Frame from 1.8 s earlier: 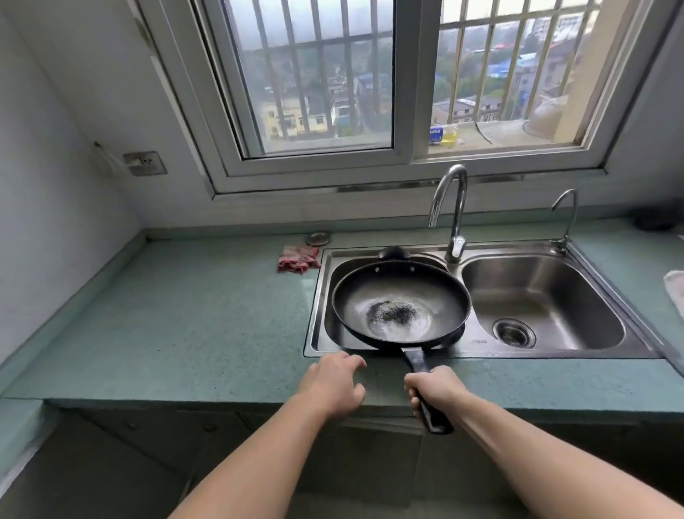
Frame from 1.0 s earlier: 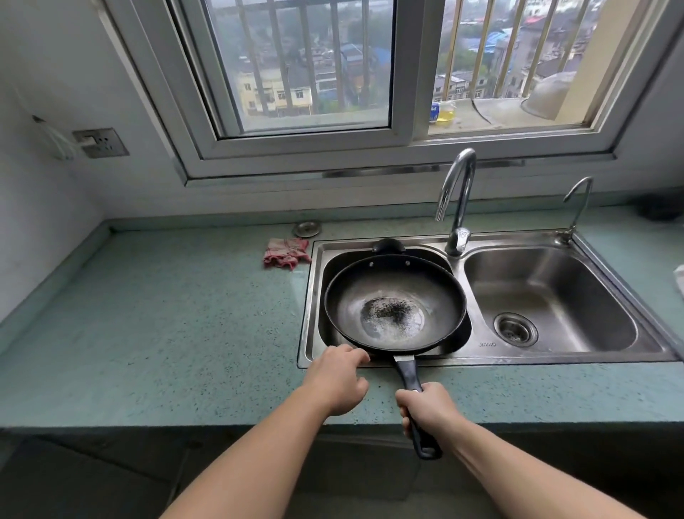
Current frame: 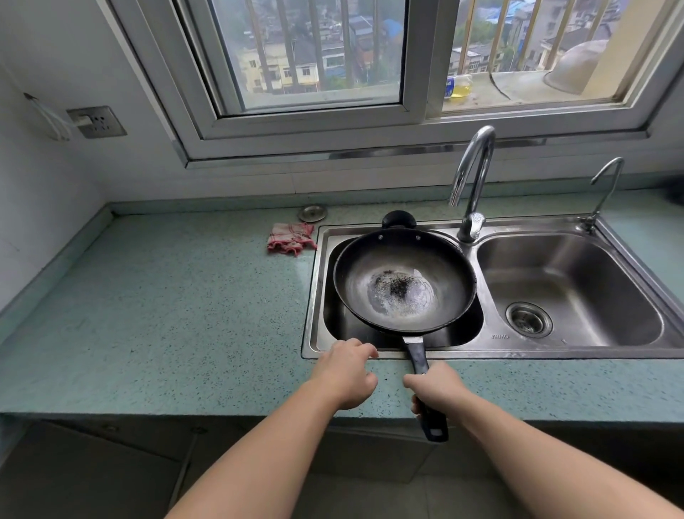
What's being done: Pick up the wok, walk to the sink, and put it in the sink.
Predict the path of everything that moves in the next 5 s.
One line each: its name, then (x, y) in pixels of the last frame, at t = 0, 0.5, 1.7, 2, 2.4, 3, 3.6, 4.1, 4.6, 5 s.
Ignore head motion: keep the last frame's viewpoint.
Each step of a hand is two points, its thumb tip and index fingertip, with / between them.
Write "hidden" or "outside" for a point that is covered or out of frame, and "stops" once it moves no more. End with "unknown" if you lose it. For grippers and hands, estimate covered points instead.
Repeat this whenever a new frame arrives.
left hand: (373, 368)/(377, 348) (380, 384)/(384, 368) (429, 440)/(412, 432) (418, 440)/(407, 429) (423, 438)/(410, 430) (410, 425)/(400, 425) (414, 432)/(400, 424) (410, 432)/(400, 418) (413, 423)/(391, 398) (418, 433)/(399, 393)
right hand: (410, 384)/(416, 387) (409, 394)/(426, 393) (407, 407)/(422, 421) (399, 402)/(415, 418) (403, 403)/(415, 409) (399, 400)/(412, 411) (398, 400)/(412, 410) (399, 401)/(413, 416) (426, 416)/(434, 404) (456, 430)/(467, 409)

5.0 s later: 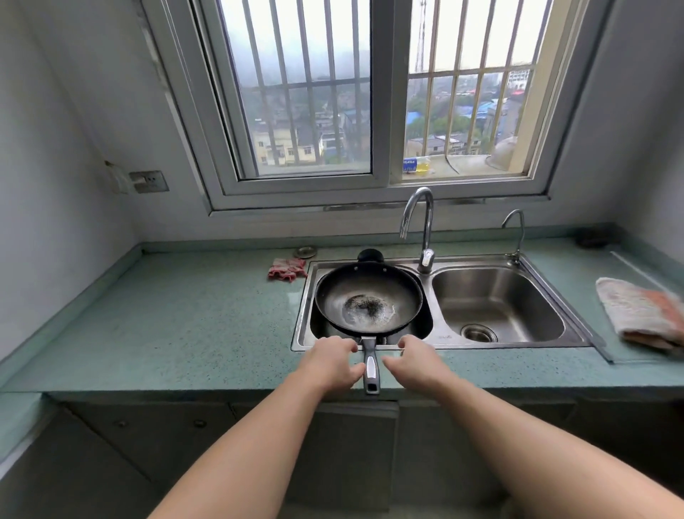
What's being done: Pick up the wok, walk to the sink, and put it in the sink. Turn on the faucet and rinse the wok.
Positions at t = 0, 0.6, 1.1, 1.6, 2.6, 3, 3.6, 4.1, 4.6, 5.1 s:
left hand: (364, 361)/(355, 344) (347, 399)/(338, 364) (401, 323)/(387, 303) (398, 277)/(388, 266) (391, 269)/(384, 264) (389, 271)/(382, 266) stops
right hand: (386, 355)/(398, 350) (389, 394)/(404, 369) (432, 319)/(442, 311) (424, 272)/(434, 271) (427, 261)/(423, 269) stops

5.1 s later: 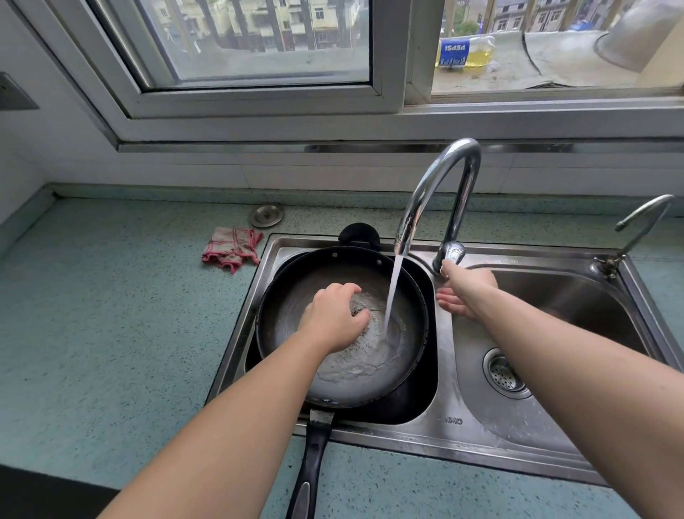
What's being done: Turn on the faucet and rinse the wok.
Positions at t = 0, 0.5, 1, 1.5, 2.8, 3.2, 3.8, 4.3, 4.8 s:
black wok with long handle: (342, 326) (342, 326) (333, 333) (329, 343) (316, 337) (352, 374) (340, 295) (347, 375) (335, 297)
left hand: (366, 307)/(358, 287) (327, 384)/(327, 350) (273, 470)/(280, 429) (313, 459)/(315, 479) (392, 475)/outside (457, 513)/outside (422, 498)/(401, 481) outside outside/(440, 499)
right hand: (439, 269)/(440, 286) (383, 384)/(380, 388) (280, 497)/(291, 503) (283, 510)/outside outside outside outside outside outside

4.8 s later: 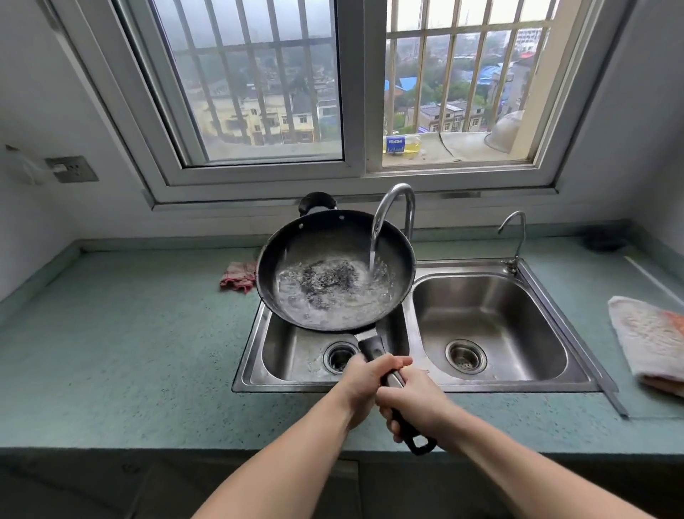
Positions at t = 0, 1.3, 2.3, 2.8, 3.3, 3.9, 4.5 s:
black wok with long handle: (336, 271) (344, 289) (354, 281) (323, 296) (313, 276) (337, 307) (346, 284)
left hand: (406, 367)/(410, 367) (403, 380)/(402, 386) (416, 369)/(424, 375) (387, 356)/(378, 367) (349, 355)/(330, 368) (386, 368)/(386, 384) (409, 353)/(416, 361)
right hand: (384, 401)/(381, 397) (376, 406)/(380, 409) (401, 405)/(399, 401) (366, 378)/(382, 372) unknown

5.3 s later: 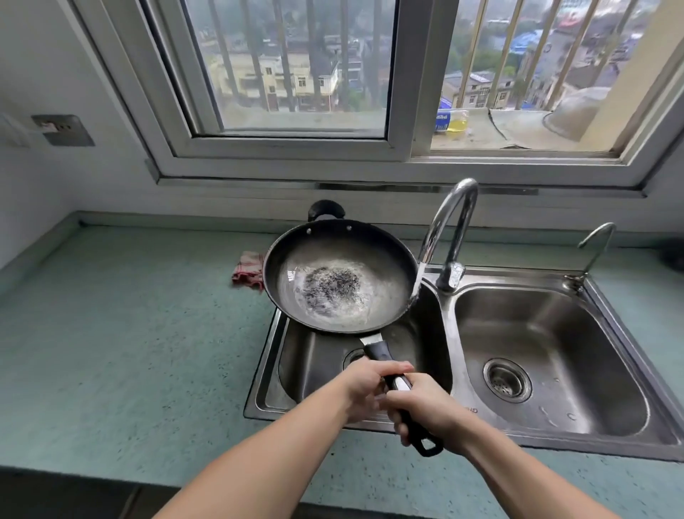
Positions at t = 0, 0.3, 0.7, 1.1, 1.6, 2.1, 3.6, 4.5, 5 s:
black wok with long handle: (341, 277) (357, 324) (437, 415) (453, 380) (411, 313) (381, 280) (370, 302) (369, 312) (398, 354)
left hand: (412, 372)/(409, 379) (430, 398)/(436, 413) (521, 460)/(510, 480) (552, 466)/(538, 472) (478, 398)/(478, 409) (432, 374)/(431, 390) (409, 389)/(405, 395) (406, 400)/(404, 415) (429, 436)/(435, 471)
right hand: (385, 406)/(384, 403) (412, 448)/(415, 448) outside (514, 515)/outside (464, 432)/(455, 433) (414, 402)/(409, 399) (381, 407)/(388, 413) (393, 424)/(428, 438) (426, 478)/(468, 499)

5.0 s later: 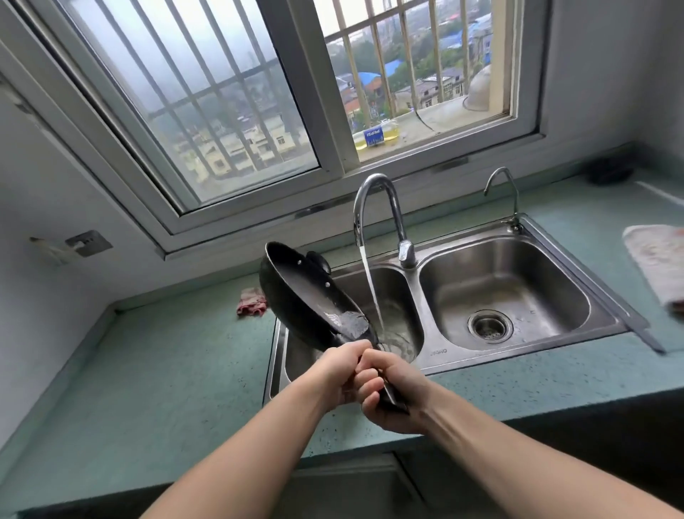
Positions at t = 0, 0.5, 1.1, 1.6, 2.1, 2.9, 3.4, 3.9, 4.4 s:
black wok with long handle: (316, 300) (362, 339) (350, 342) (336, 345) (339, 345) (354, 330) (364, 316) (341, 322) (332, 300)
left hand: (369, 357)/(361, 369) (410, 366)/(399, 384) (409, 377)/(391, 396) (379, 402)/(356, 416) (387, 409)/(365, 427) (416, 390)/(409, 419) (427, 369)/(428, 395) (400, 376)/(403, 400) (389, 359)/(394, 372)
right hand: (354, 373)/(371, 370) (391, 396)/(395, 391) (374, 405)/(374, 408) (344, 424)/(337, 429) (357, 428)/(348, 433) (382, 426)/(372, 433) (404, 406)/(399, 413) (376, 409)/(372, 419) (371, 390)/(366, 390)

